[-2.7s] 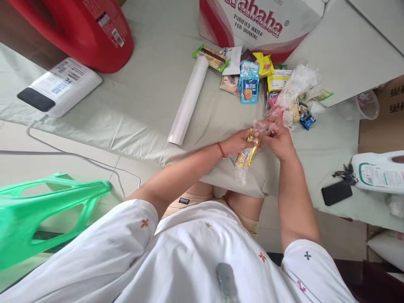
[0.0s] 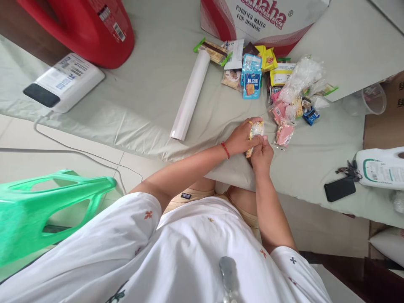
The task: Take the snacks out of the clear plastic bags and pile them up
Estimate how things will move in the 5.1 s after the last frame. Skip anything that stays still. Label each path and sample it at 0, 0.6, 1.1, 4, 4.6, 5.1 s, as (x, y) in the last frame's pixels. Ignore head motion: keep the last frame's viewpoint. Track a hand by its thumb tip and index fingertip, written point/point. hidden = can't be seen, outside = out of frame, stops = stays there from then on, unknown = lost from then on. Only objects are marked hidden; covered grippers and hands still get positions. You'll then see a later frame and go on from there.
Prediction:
yellow snack packet in clear wrap: (255, 135) (252, 135) (249, 143) hidden (374, 91) (374, 91)
clear plastic wrap sheet: (297, 82) (297, 82) (297, 82) (297, 82) (299, 92) (261, 117)
left hand: (267, 136)/(265, 122) (257, 121)/(257, 124) (257, 120)/(261, 117) (250, 115)/(258, 115) (271, 124)/(272, 127) (275, 115)/(259, 116)
right hand: (260, 137)/(252, 143) (245, 149)/(253, 132) (254, 143)/(245, 142) unknown

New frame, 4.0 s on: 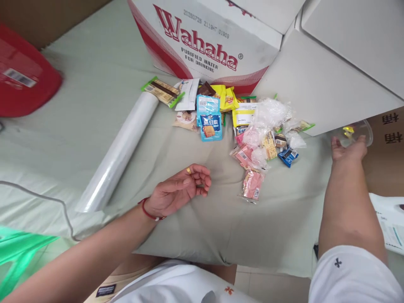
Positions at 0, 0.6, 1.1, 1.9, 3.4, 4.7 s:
clear plastic wrap sheet: (265, 120) (264, 139) (209, 179) (216, 170) (229, 173) (236, 177)
pink snack in clear wrapper: (252, 185) (252, 185) (252, 185) (270, 150) (273, 146) (273, 146)
left hand: (189, 182)/(209, 173) (201, 215)/(213, 206) (218, 188)/(205, 178) (218, 171)/(213, 172) (214, 159)/(206, 161) (224, 203)/(220, 190)

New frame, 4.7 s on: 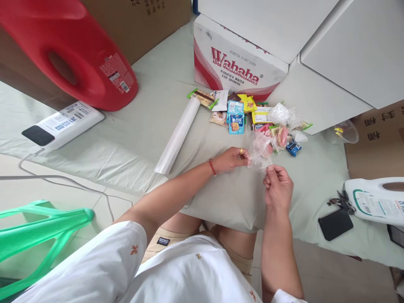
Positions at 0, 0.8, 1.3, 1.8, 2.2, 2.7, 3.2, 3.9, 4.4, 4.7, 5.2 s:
clear plastic wrap sheet: (259, 153) (252, 182) (257, 179) (236, 209) (235, 182) (245, 185) (241, 181) (236, 182) (233, 185) (231, 183) (229, 184)
left hand: (255, 166)/(248, 163) (252, 151)/(240, 151) (242, 138)/(235, 140) (227, 166)/(220, 170) (205, 151)/(200, 144) (228, 187)/(233, 171) (224, 191)/(224, 166) (216, 188)/(217, 168) (226, 164)/(225, 150) (225, 174)/(224, 157) (222, 178)/(223, 160)
right hand: (268, 166)/(270, 169) (278, 192)/(277, 191) (253, 172)/(253, 175) (272, 189)/(273, 189) (266, 168)/(268, 172) (277, 173)/(277, 177) (288, 163)/(284, 166) (273, 198)/(272, 198) (267, 169)/(269, 162) (252, 211)/(255, 200) (243, 133)/(247, 130)

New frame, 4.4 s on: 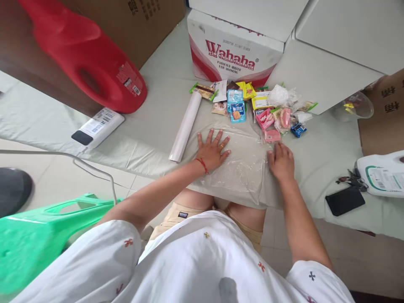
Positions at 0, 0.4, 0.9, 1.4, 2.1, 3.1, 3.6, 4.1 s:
blue biscuit packet: (237, 110) (237, 110) (237, 110) (246, 105) (244, 110) (232, 169) (226, 168) (226, 168)
left hand: (229, 151)/(228, 138) (229, 159)/(228, 144) (227, 163)/(226, 148) (226, 163)/(226, 148) (229, 167)/(226, 147) (226, 162)/(226, 146) (229, 166)/(225, 146) (228, 165)/(225, 147)
right hand: (269, 153)/(271, 146) (256, 191)/(259, 182) (243, 121)/(248, 117) (245, 108)/(250, 108) (245, 108)/(248, 112) (240, 169)/(246, 182) (244, 150)/(251, 161) (218, 93)/(223, 98)

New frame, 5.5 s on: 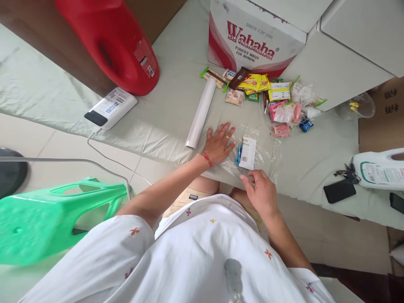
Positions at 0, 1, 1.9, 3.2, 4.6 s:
clear plastic wrap sheet: (252, 157) (260, 155) (259, 166) (251, 150) (245, 150)
blue biscuit packet: (239, 155) (239, 155) (246, 163) (242, 156) (235, 156)
white snack packet: (248, 152) (248, 152) (254, 159) (252, 149) (245, 153)
left hand: (235, 141)/(234, 128) (255, 134)/(253, 133) (257, 152)/(259, 154) (253, 131)/(251, 132) (250, 125)/(248, 126)
right hand: (240, 177)/(245, 176) (256, 175)/(256, 178) (274, 165)/(277, 171) (239, 169)/(239, 164) (241, 182)/(234, 178)

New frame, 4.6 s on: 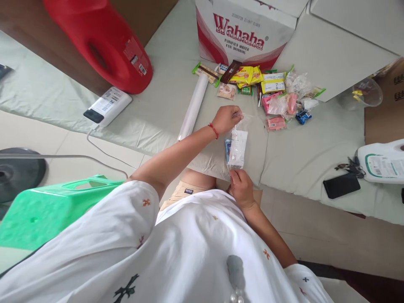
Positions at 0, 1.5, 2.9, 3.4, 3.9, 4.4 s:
blue biscuit packet: (229, 151) hidden hidden hidden (241, 159) (240, 143)
white snack packet: (238, 148) (240, 150) (240, 146) (239, 145) (238, 142) (238, 134)
left hand: (241, 119)/(240, 120) (239, 149)/(239, 154) (244, 158)/(238, 154) (236, 146)/(236, 144) (236, 165)/(243, 149) (238, 139)/(237, 143)
right hand: (233, 177)/(228, 173) (242, 151)/(237, 150) (241, 152)/(244, 153) (241, 150)/(236, 145) (245, 147)/(241, 144) (239, 147)/(237, 141)

